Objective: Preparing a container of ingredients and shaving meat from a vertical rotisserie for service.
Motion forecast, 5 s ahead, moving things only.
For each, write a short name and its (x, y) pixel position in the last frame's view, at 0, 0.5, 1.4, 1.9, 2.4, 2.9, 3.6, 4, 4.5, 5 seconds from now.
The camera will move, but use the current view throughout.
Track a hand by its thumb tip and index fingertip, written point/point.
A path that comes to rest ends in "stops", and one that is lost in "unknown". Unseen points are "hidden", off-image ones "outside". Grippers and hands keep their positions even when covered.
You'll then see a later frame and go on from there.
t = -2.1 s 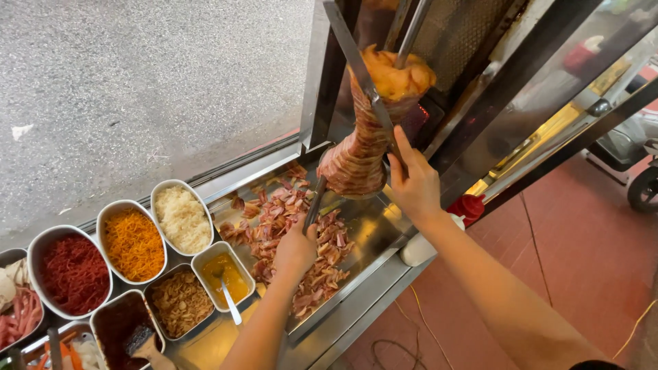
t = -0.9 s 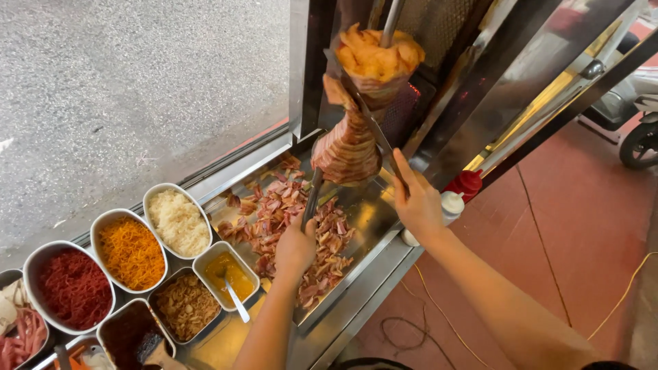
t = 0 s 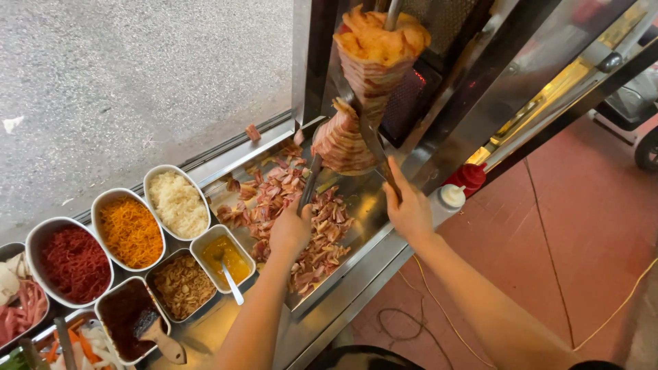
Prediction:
long knife with wooden handle: (368, 134) (364, 153) (345, 165) (342, 170) (353, 196) (334, 156) (345, 179) (347, 188) (344, 185) (325, 223)
metal tongs: (308, 185) (305, 191) (307, 189) (309, 191) (302, 189) (303, 189) (301, 190) (301, 187) (299, 189) (260, 219)
left hand: (310, 205)/(302, 201) (307, 204)/(299, 199) (308, 207)/(301, 203) (310, 213)/(303, 208) (304, 208)/(297, 202) (302, 209)/(297, 204) (302, 209)/(296, 202) (297, 207)/(290, 201) (298, 211)/(292, 203) (259, 248)/(248, 224)
right hand: (384, 187)/(388, 158) (375, 208)/(381, 177) (356, 218)/(361, 185) (354, 220)/(358, 188) (370, 246)/(373, 215) (349, 207)/(351, 176) (367, 227)/(366, 198) (368, 236)/(367, 203) (365, 232)/(364, 199) (353, 268)/(346, 236)

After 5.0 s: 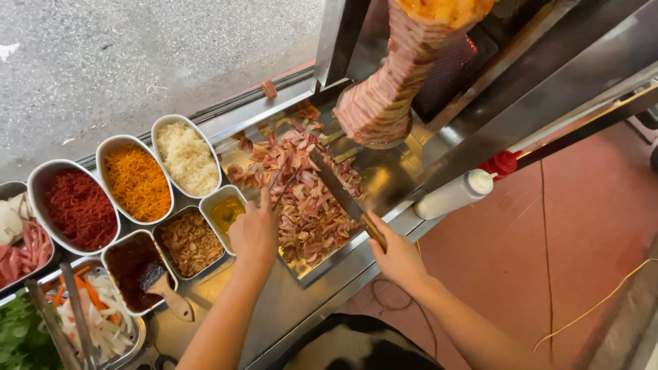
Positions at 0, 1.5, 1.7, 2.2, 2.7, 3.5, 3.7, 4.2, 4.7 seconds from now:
long knife with wooden handle: (345, 197) (363, 224) (359, 215) (345, 169) (462, 78) (430, 26) (429, 26) (421, 48) (415, 91)
metal tongs: (278, 185) (267, 100) (271, 104) (299, 170) (355, 151) (339, 133) stops
stacked meat on rotisserie spit: (401, 72) (401, 72) (401, 72) (401, 72) (407, 61) stops
small slice of meat: (268, 89) (274, 79) (285, 77) hidden hidden hidden hidden hidden hidden
left hand: (275, 215)/(264, 189) (262, 112)/(260, 118) (266, 121)/(258, 123) (293, 194)/(281, 177) (360, 183)/(345, 173) (337, 161)/(324, 151) (338, 162)/(325, 150) stops
right hand: (371, 246)/(367, 213) (381, 279)/(390, 246) (377, 267)/(384, 236) (367, 235)/(375, 198) (459, 174)/(491, 140) (434, 117)/(451, 83) (434, 110)/(450, 78) (429, 128)/(440, 98) (430, 155)/(436, 126)

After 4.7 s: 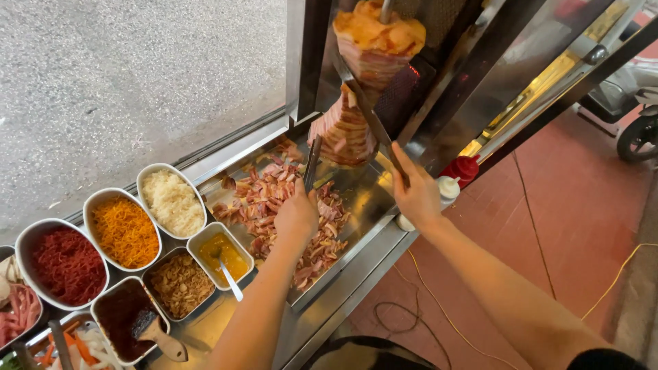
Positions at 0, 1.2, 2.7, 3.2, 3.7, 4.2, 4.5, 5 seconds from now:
long knife with wooden handle: (370, 116) (345, 128) (328, 138) (324, 146) (328, 175) (335, 174) (374, 123) (396, 79)
metal tongs: (311, 164) (311, 169) (306, 173) (303, 173) (293, 184) (309, 201) (327, 191) (318, 184)
left hand: (312, 192)/(299, 183) (314, 193)/(301, 182) (310, 193)/(307, 190) (309, 193)/(306, 190) (297, 204)/(290, 200) (317, 222)/(303, 214) (333, 214)/(328, 207) (321, 205)/(319, 202)
right hand: (394, 170)/(393, 143) (364, 182)/(366, 153) (345, 185)/(345, 154) (341, 189)/(337, 158) (348, 213)/(342, 182) (366, 225)/(359, 191) (401, 194)/(406, 155) (421, 150)/(426, 118)

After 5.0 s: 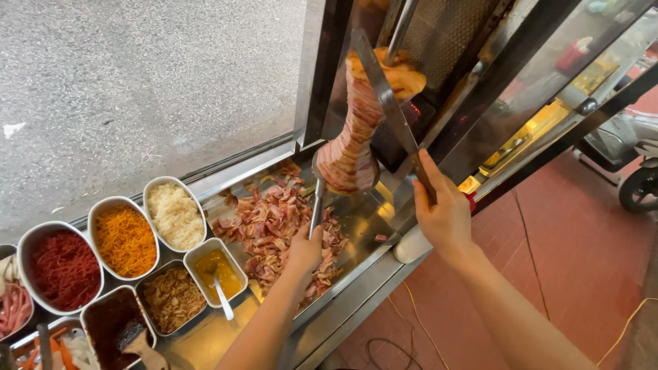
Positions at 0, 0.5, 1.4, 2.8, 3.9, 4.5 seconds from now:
long knife with wooden handle: (395, 115) (381, 122) (366, 106) (346, 150) (336, 177) (343, 195)
right hand: (415, 182)/(421, 152) (391, 186)/(399, 159) (380, 172)/(385, 146) (357, 204)/(360, 172) (353, 223)/(355, 193) (362, 241)/(360, 206)

